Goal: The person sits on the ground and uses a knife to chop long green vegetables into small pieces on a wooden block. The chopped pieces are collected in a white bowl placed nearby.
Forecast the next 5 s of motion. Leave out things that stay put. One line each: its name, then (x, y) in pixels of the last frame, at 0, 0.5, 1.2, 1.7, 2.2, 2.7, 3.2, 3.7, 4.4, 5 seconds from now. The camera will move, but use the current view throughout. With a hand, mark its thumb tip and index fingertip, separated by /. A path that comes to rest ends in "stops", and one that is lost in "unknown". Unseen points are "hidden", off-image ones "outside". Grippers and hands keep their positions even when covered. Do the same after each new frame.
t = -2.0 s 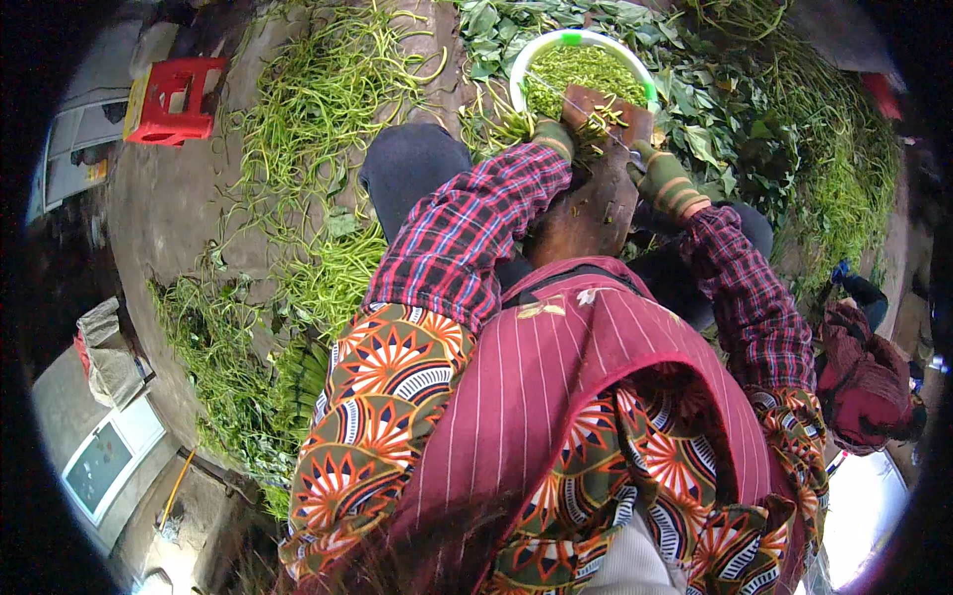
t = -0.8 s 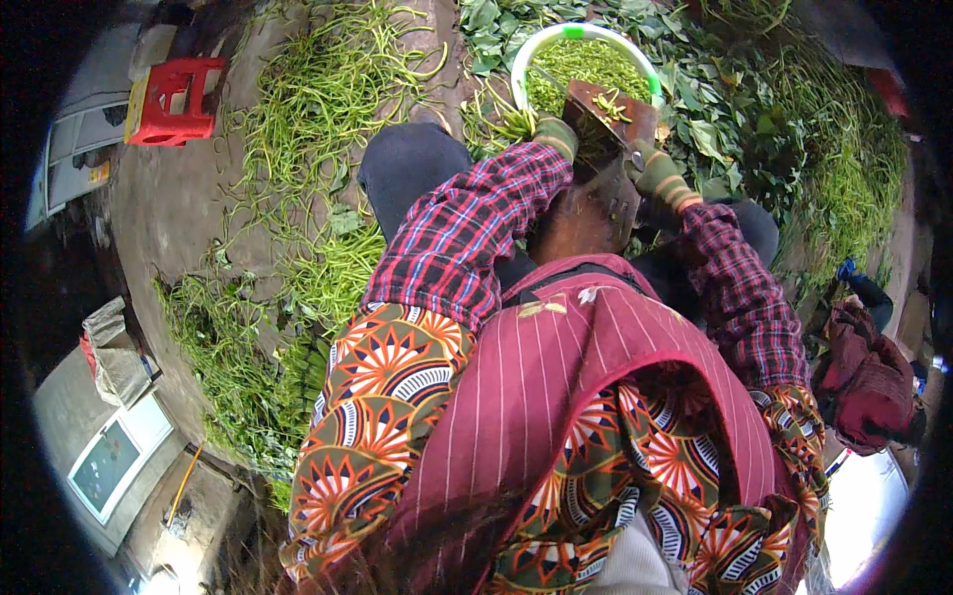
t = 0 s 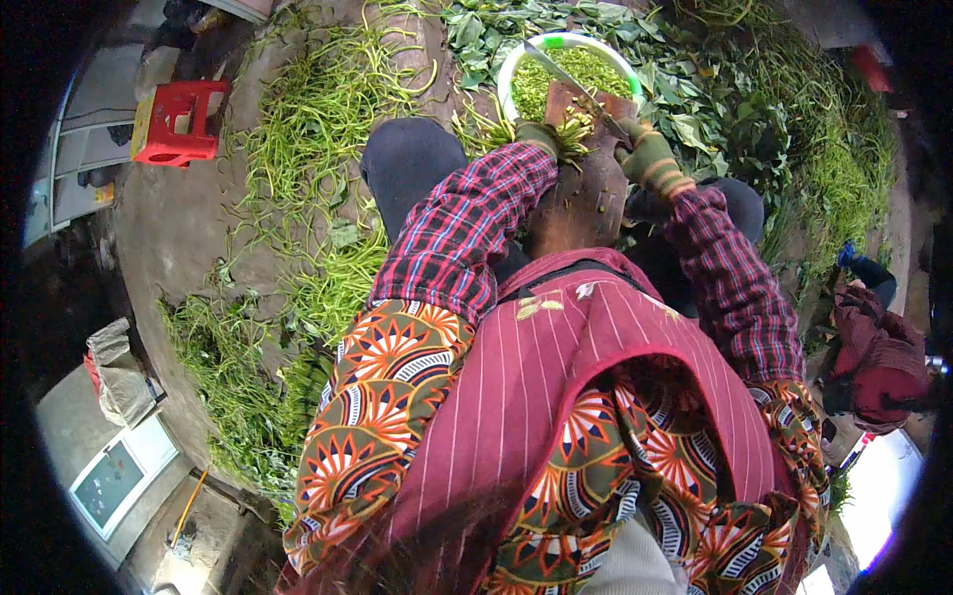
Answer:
large metal cleaver: (575, 86) (561, 121) (557, 106) (546, 131) (548, 117) (547, 128) (578, 76) (578, 103) (566, 98) (574, 80)
bunch of long green beans: (542, 138) (537, 142) (538, 142) (530, 150) (532, 144) (537, 147) (553, 117) stops
left hand: (555, 143)/(552, 142) (554, 152)/(550, 151) (576, 134)/(576, 129) (590, 110)/(592, 97) (576, 113)/(570, 96) (577, 103)/(579, 92) (563, 129)/(563, 120) (556, 141)/(550, 136) (565, 121)/(560, 110) (559, 134)/(554, 131)
right hand: (617, 148)/(617, 126) (613, 168)/(607, 148) (612, 157)/(605, 144) (607, 170)/(602, 153) (607, 165)/(598, 147) (599, 171)/(600, 156) (616, 141)/(616, 125) (614, 162)/(618, 146) (611, 162)/(614, 150) (609, 150)/(612, 135)

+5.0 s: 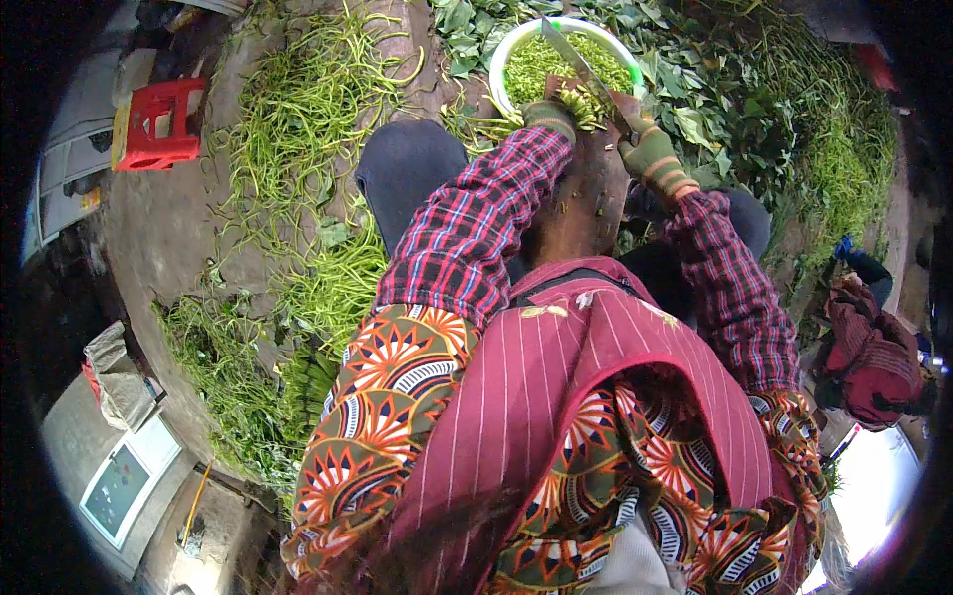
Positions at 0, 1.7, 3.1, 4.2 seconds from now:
large metal cleaver: (582, 70) (580, 110) (576, 119) (581, 77)
right hand: (616, 142)/(619, 127) (607, 157)/(606, 138) (595, 159)/(603, 141) (606, 145)/(611, 126)

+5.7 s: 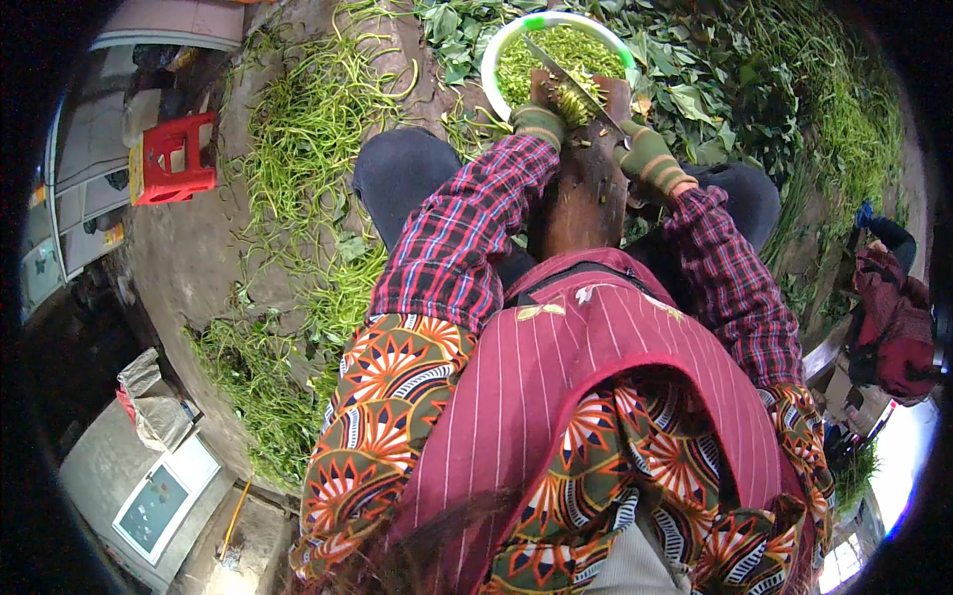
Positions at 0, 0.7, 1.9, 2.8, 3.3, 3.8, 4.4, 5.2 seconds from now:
large metal cleaver: (573, 85) (583, 110) (563, 116) (551, 112) (563, 105) (542, 102) (587, 69) (580, 93)
bunch of long green beans: (551, 110) (555, 118) (546, 129) (540, 125) (547, 119) (540, 122) (556, 97) (555, 101)
left hand: (551, 125)/(544, 121) (565, 139)/(560, 132) (562, 152)/(555, 144) (539, 156)/(533, 151) (551, 142)/(545, 137) (555, 135)/(551, 130) (567, 98)/(550, 83) (552, 123)/(547, 121)
right hand: (616, 147)/(615, 124) (619, 144)/(620, 128) (626, 164)/(623, 144) (615, 160)/(611, 144) (615, 154)/(608, 133) (596, 150)/(595, 128) (619, 130)/(621, 117) (622, 143)/(625, 127)

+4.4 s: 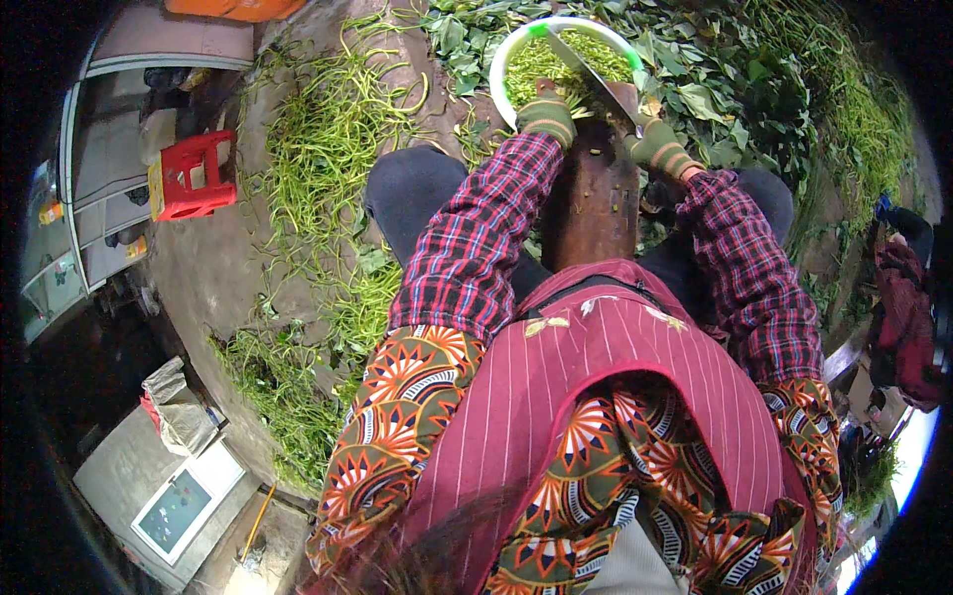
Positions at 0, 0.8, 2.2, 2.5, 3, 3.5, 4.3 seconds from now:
large metal cleaver: (588, 74) (583, 100) (556, 109) (552, 98) (554, 113) (541, 102) (544, 105)
bunch of long green beans: (560, 104) (560, 108) (563, 127) (566, 120) (564, 131) (560, 125) (559, 125)
left hand: (571, 105)/(553, 91) (559, 131)/(554, 129) (573, 150)/(569, 146) (572, 150)/(566, 148) (582, 136)/(574, 129) (582, 133)/(574, 121) (589, 131)/(581, 111)
right hand: (625, 134)/(626, 120) (628, 147)/(630, 130) (634, 139)/(625, 125) (622, 120)/(612, 105) (635, 143)/(623, 126) (613, 128)/(601, 110) (619, 138)/(606, 117)

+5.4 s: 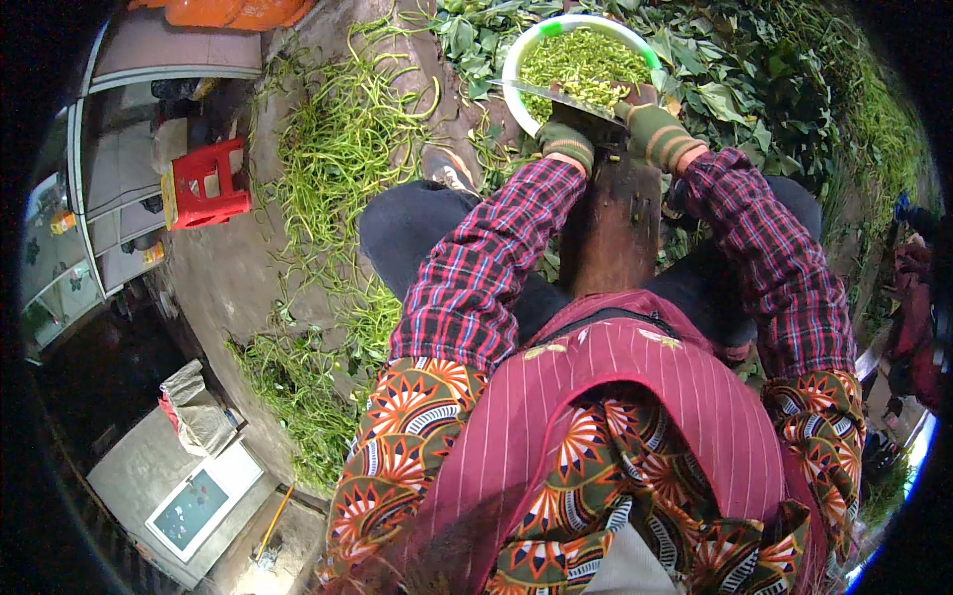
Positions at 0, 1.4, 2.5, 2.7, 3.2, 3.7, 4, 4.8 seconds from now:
large metal cleaver: (566, 103) (574, 113) (579, 110) (573, 68) (594, 97) (590, 113) (578, 113) (576, 119)
bunch of long green beans: (570, 123) (574, 127) (574, 124) (582, 112) (592, 116) (571, 123) hidden hidden
left hand: (599, 134)/(590, 112) (595, 142)/(589, 123) (583, 146)/(578, 140) (587, 135)/(568, 121) (602, 123)/(592, 112) (576, 136)/(570, 126) unknown
right hand: (629, 138)/(621, 116) (649, 157)/(646, 141) (636, 145)/(625, 129) (640, 127)/(631, 109) (655, 157)/(646, 132) (645, 158)/(638, 137) (651, 158)/(653, 144) (660, 157)/(650, 139)

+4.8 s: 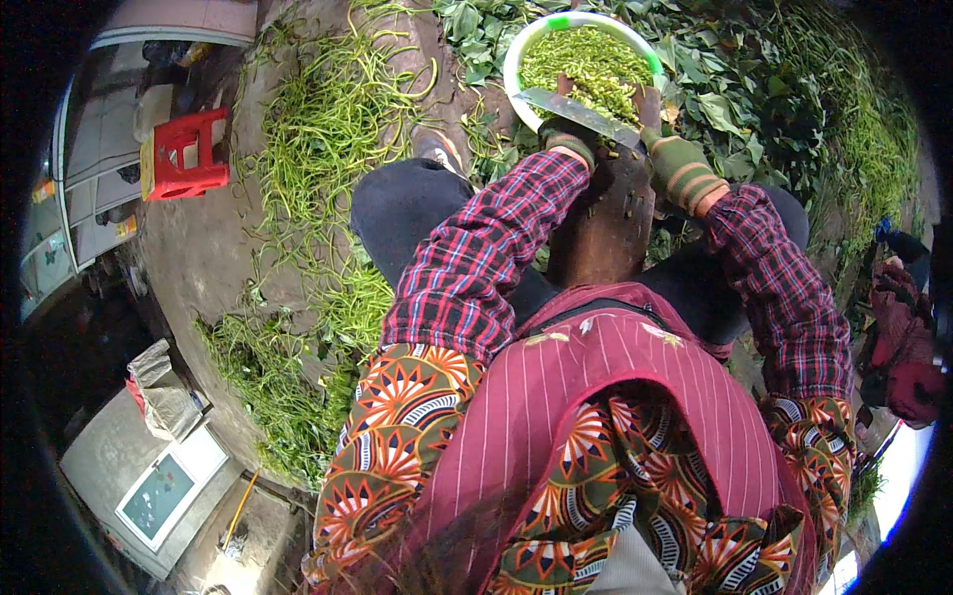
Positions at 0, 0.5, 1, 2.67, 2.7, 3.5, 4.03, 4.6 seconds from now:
large metal cleaver: (579, 115) (571, 100) (571, 107) (627, 63) (632, 70) (648, 39) (598, 75) (591, 81)
bunch of long green beans: hidden hidden (577, 131) (582, 114) (580, 114) (596, 94) (579, 97) (577, 104)
right hand: (658, 160)/(651, 142) (650, 153)/(638, 133) (640, 150)/(630, 132) (648, 131)/(649, 114) (652, 131)/(654, 115) (662, 102)/(663, 95) (644, 136)/(642, 126) (648, 138)/(640, 124)

